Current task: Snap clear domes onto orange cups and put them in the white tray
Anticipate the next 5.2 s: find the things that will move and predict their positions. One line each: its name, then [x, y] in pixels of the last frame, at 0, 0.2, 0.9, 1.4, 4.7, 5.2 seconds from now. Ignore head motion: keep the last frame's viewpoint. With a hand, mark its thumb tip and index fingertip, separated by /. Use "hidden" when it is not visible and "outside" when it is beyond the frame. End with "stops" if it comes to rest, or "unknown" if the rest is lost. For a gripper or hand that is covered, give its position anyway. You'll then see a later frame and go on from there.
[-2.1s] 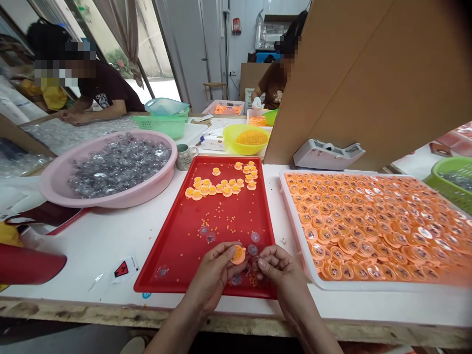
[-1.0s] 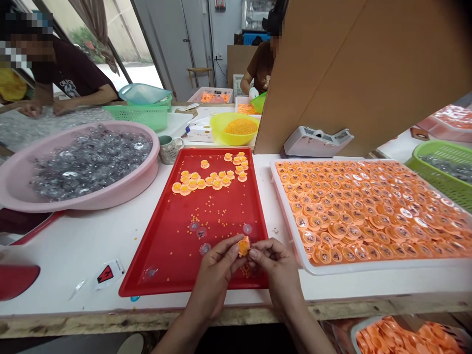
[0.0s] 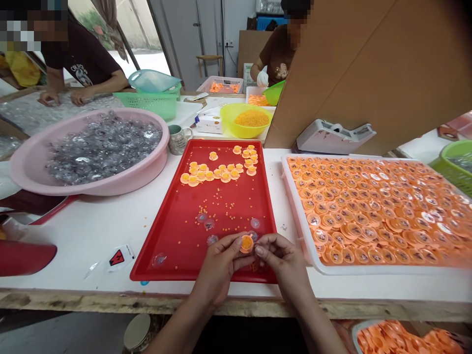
orange plastic cup: [246, 244] [252, 241] [257, 250] [255, 251] hidden hidden
left hand: [246, 237]/[252, 236] [254, 244]/[256, 234] [255, 256]/[255, 243] [255, 256]/[255, 241] unknown
right hand: [256, 246]/[258, 246] [253, 245]/[257, 246] [262, 254]/[264, 257] [264, 259]/[260, 243] unknown

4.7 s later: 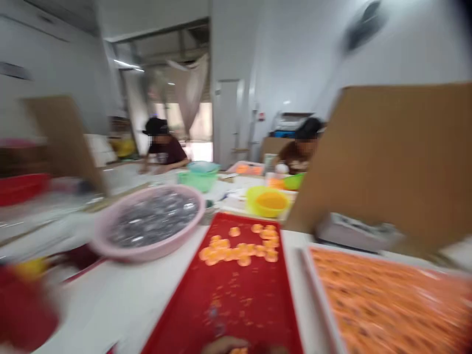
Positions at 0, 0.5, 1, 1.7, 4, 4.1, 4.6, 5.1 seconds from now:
orange plastic cup: [271, 257] [271, 257] [271, 257] [271, 257] hidden [268, 256] [234, 324] outside

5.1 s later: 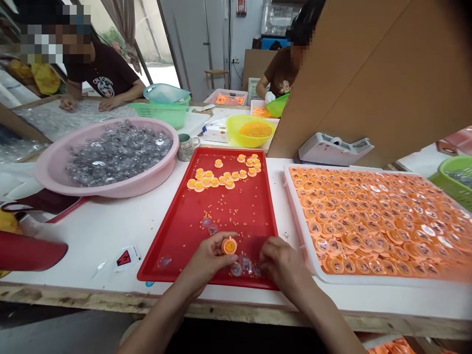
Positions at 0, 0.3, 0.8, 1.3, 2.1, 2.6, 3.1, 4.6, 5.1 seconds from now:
orange plastic cup: [229, 246] [243, 249] [252, 250] [260, 253] [258, 253] [255, 253] [253, 253] hidden [431, 257]
clear plastic dome: hidden [258, 259] [264, 262] [258, 258] [258, 260] [255, 259] [252, 257] hidden [421, 257]
orange plastic cup: [199, 187] [199, 187] [199, 187] [199, 187] [199, 187] [199, 187] [199, 187] [199, 187] [204, 200]
left hand: [242, 253]/[238, 236] [251, 251]/[247, 242] [261, 256]/[259, 244] [261, 262]/[266, 248] [261, 268]/[265, 252] unknown
right hand: [269, 260]/[263, 265] [262, 258]/[263, 258] [265, 259]/[264, 259] [266, 261]/[264, 264] [269, 265]/[265, 255] unknown

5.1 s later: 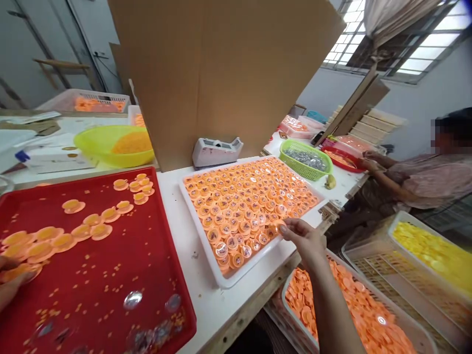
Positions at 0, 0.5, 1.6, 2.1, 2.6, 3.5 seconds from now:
orange plastic cup: [280, 225] [266, 217] hidden hidden hidden hidden
clear plastic dome: [280, 224] [266, 216] hidden hidden hidden hidden
orange plastic cup: [27, 304] [60, 313] outside [114, 349] [123, 341] outside
clear plastic dome: hidden hidden [127, 329] [143, 318] [119, 343] outside
right hand: [282, 224]/[285, 222] [266, 210]/[268, 215] [127, 323]/[122, 325] [126, 325]/[138, 307] [127, 342]/[117, 332] outside

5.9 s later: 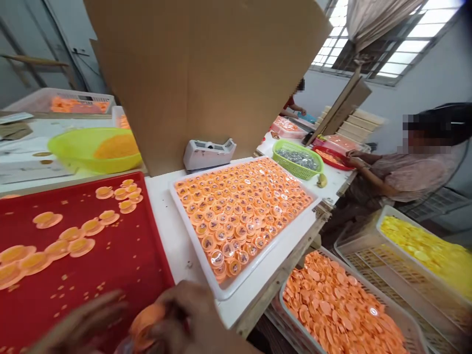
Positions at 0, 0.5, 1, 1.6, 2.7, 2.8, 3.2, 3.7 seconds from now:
orange plastic cup: [147, 324] [272, 216] hidden hidden hidden hidden hidden hidden
right hand: [168, 314]/[167, 303] [276, 213]/[277, 217] [189, 321]/[172, 337] [144, 353]/outside outside outside outside outside

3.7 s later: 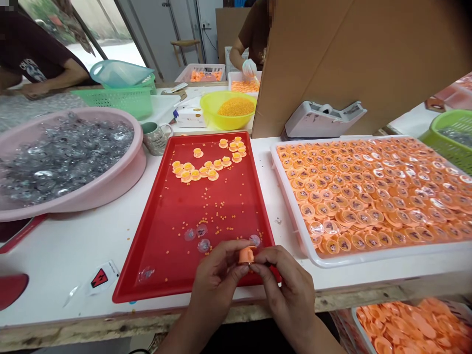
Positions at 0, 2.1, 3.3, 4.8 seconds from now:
orange plastic cup: [195, 174] hidden [235, 249] [250, 260]
clear plastic dome: hidden hidden [248, 252] [245, 261]
right hand: [261, 263]/[253, 267] [348, 221]/[349, 232] [251, 252]/[249, 243] [250, 251]/[244, 258]

